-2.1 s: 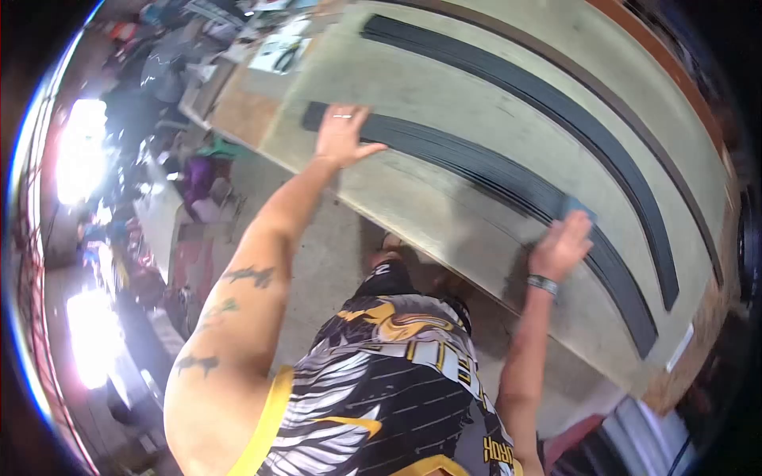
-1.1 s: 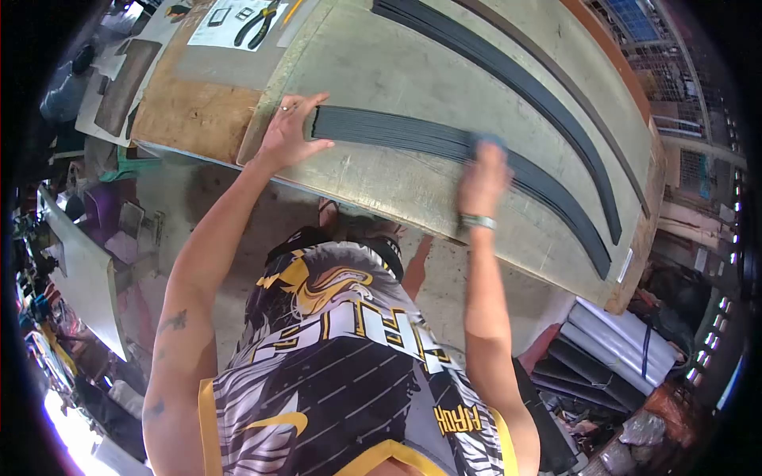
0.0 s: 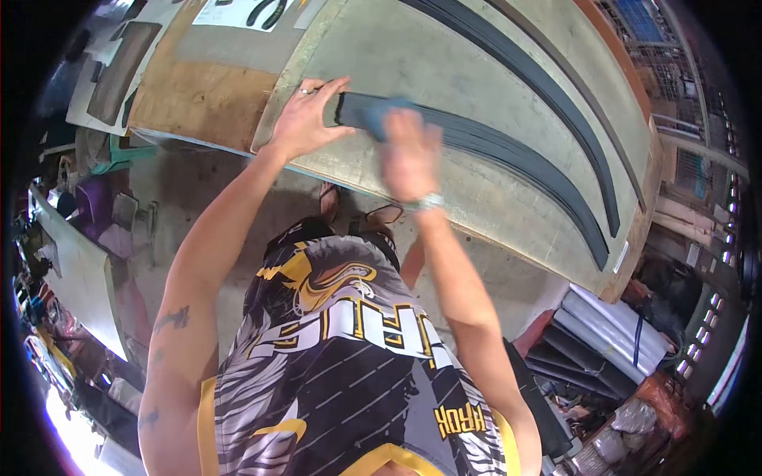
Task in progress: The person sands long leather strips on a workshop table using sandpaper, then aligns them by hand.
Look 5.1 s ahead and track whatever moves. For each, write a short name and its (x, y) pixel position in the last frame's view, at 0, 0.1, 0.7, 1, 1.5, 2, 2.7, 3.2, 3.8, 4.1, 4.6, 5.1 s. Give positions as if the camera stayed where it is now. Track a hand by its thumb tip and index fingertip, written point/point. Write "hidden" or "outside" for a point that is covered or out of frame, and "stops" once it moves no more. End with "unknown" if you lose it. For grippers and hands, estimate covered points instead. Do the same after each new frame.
bundle of dark leather strips: (494, 144) (485, 142) (466, 134) (488, 143) (492, 139) (491, 139) (484, 135) (474, 133) (500, 143) (507, 150) (536, 172) (537, 175)
blue and red sandpaper piece: (388, 118) (514, 154) (524, 159) (350, 106) (521, 153) (540, 162) (402, 96) (393, 97) (438, 111) (566, 176) (583, 191) (574, 185)
left hand: (348, 131)/(349, 77) (347, 130)/(346, 74) (345, 130)/(341, 72) (344, 125)/(343, 67) (344, 128)/(342, 71) (343, 130)/(349, 87) (343, 131)/(348, 90) (344, 128)/(337, 77) (344, 128)/(354, 87) (347, 132)/(353, 86) (475, 162)/(473, 124) (475, 161)/(484, 125)
right hand: (389, 149)/(388, 118) (496, 171)/(511, 154) (510, 170)/(523, 157) (344, 139)/(348, 104) (509, 166)/(525, 150) (531, 177)/(540, 162) (405, 122)/(408, 95) (400, 123)/(398, 96) (434, 135)/(438, 111) (564, 188)/(569, 177) (577, 204)/(580, 190) (567, 200)/(572, 185)

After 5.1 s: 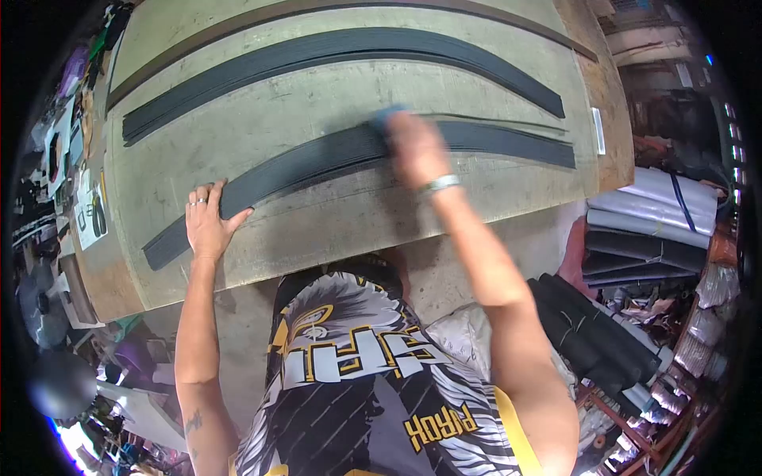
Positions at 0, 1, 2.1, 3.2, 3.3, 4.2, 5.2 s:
bundle of dark leather strips: (345, 148) (372, 141) (343, 133) (335, 174) (338, 174) (330, 204) (349, 180)
blue and red sandpaper piece: (391, 120) (406, 131) (587, 171) stops
left hand: (248, 212)/(223, 180) (332, 175)/(303, 141) (426, 161)/(403, 113) (227, 251)/(192, 230) (226, 257)/(192, 234) (238, 260)/(195, 224) (340, 223)/(317, 187)
right hand: (405, 142)/(395, 120) (416, 159)/(410, 133) (477, 154)/(484, 117) (480, 184)/(494, 150) (483, 187)/(495, 154) (501, 190)/(498, 182) (503, 170)/(504, 171)

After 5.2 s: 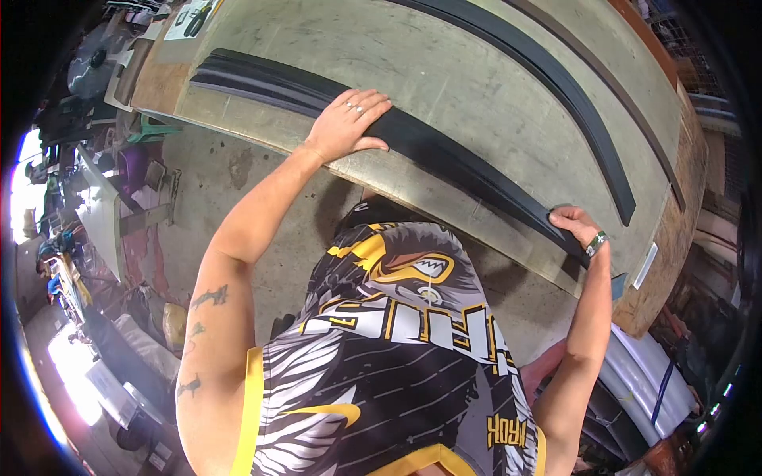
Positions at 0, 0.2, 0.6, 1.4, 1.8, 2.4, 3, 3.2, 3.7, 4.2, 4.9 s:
bundle of dark leather strips: (417, 139) (421, 132) (427, 134) (425, 86) (441, 101) (461, 106) (461, 106) (461, 106) (461, 106) (461, 106) (467, 93)
blue and red sandpaper piece: (617, 287) (617, 287) (617, 287) (617, 287) (617, 287) (617, 287) (621, 289) (622, 286) (621, 274) (590, 312) (549, 339)
left hand: (385, 146)/(389, 102) (390, 133)/(390, 94) (395, 138)/(391, 95) (288, 73)/(269, 47) (286, 75)/(276, 40) (319, 101)/(300, 63) (471, 240)/(485, 207) (547, 257)/(570, 237) (612, 254)/(607, 244) (586, 288)/(591, 281) (566, 264)/(587, 233)
right hand: (551, 217)/(551, 222) (558, 213)/(566, 203) (533, 216)/(564, 192) (537, 184)/(566, 163) (531, 176)/(562, 158) (535, 177)/(568, 162) (603, 271)/(625, 277) (613, 268)/(623, 274) (622, 297)/(624, 272) (604, 338)/(601, 285) (563, 336)/(556, 315)

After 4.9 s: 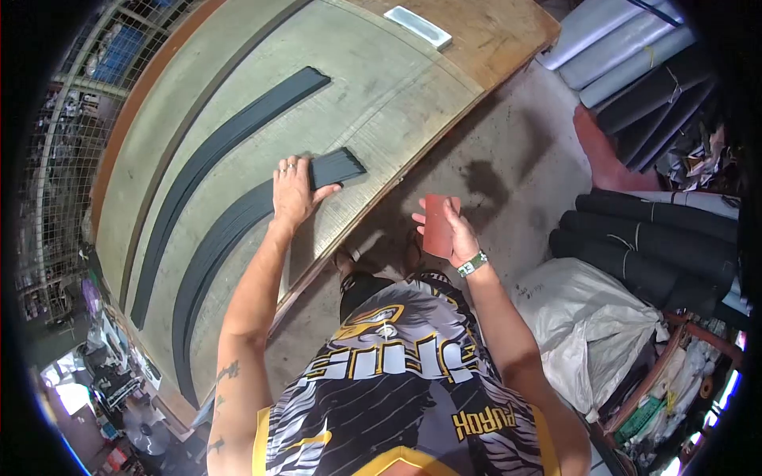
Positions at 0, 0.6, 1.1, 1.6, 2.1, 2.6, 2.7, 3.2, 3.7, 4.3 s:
bundle of dark leather strips: (220, 236) (242, 243) (238, 239) (236, 239) (237, 228) (246, 225) (248, 224) (230, 228) (224, 231) (222, 234)
blue and red sandpaper piece: (438, 226) (412, 199) (423, 194) (414, 201) (412, 205) (412, 220) (402, 214) (417, 219) (396, 217) (392, 202)
left hand: (339, 190)/(308, 157) (382, 205)/(356, 167) (378, 212)/(356, 171) (378, 212)/(358, 170) (373, 218)/(351, 178) (368, 227)/(352, 191) (369, 232)/(353, 195) (371, 231)/(375, 195) (372, 233)/(361, 191) (371, 231)/(358, 191)
right hand: (448, 198)/(428, 195) (414, 176)/(400, 187) (428, 171)/(412, 174) (421, 178)/(407, 177) (414, 180)/(401, 188) (419, 198)/(408, 197) (400, 207)/(398, 200) (409, 197)/(398, 202) (388, 220)/(385, 196) (392, 217)/(382, 198)

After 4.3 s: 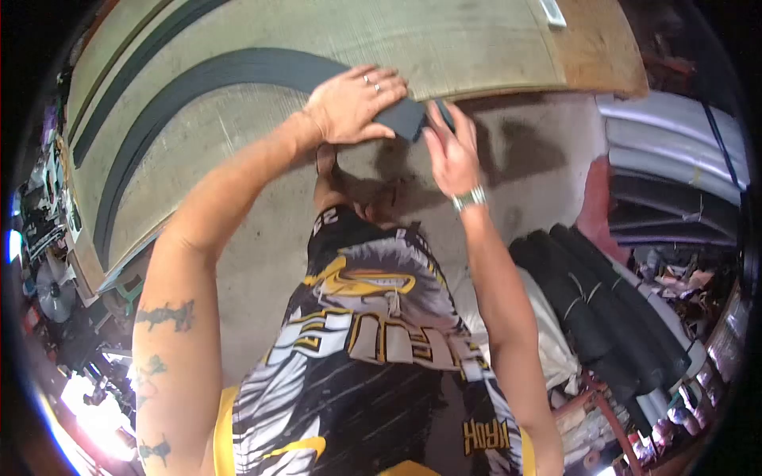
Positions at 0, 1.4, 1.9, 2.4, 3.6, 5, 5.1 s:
bundle of dark leather strips: (208, 75) (201, 77) (204, 73) (219, 69) (243, 62) (206, 77) (202, 79)
blue and red sandpaper piece: (442, 117) (429, 109) (463, 138) (430, 106) (441, 123) (430, 131) (425, 145)
right hand: (428, 133)/(430, 107) (421, 131)/(419, 105) (451, 154)/(451, 132) (423, 132)/(418, 97) (438, 135)/(437, 113) (417, 154)/(413, 125) (421, 166)/(412, 137)

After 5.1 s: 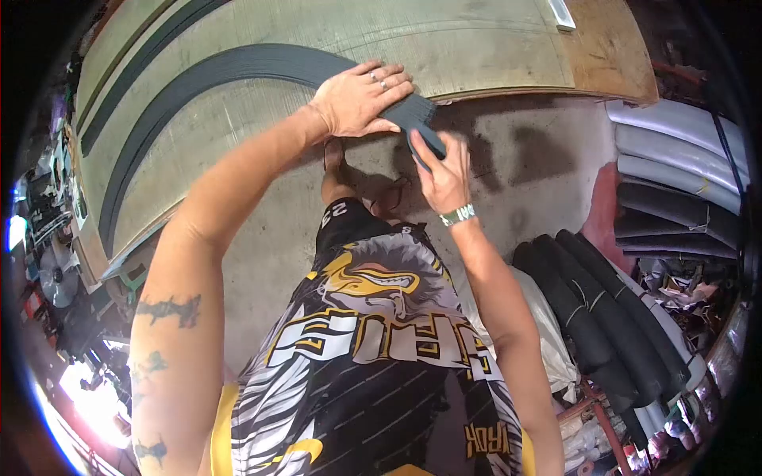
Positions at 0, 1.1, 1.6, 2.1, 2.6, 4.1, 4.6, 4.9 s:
bundle of dark leather strips: (208, 73) (200, 75) (206, 73) (195, 77) (199, 77) (194, 77) (204, 69) (224, 65)
blue and red sandpaper piece: (429, 143) (457, 148) (432, 121) (459, 144) (454, 120) (444, 114) (457, 159) (449, 140)
right hand: (424, 164)/(415, 135) (444, 163)/(439, 133) (427, 147)/(416, 111) (451, 163)/(445, 138) (437, 141)/(439, 114) (440, 137)/(431, 107) (446, 161)/(445, 139) (436, 150)/(439, 124)

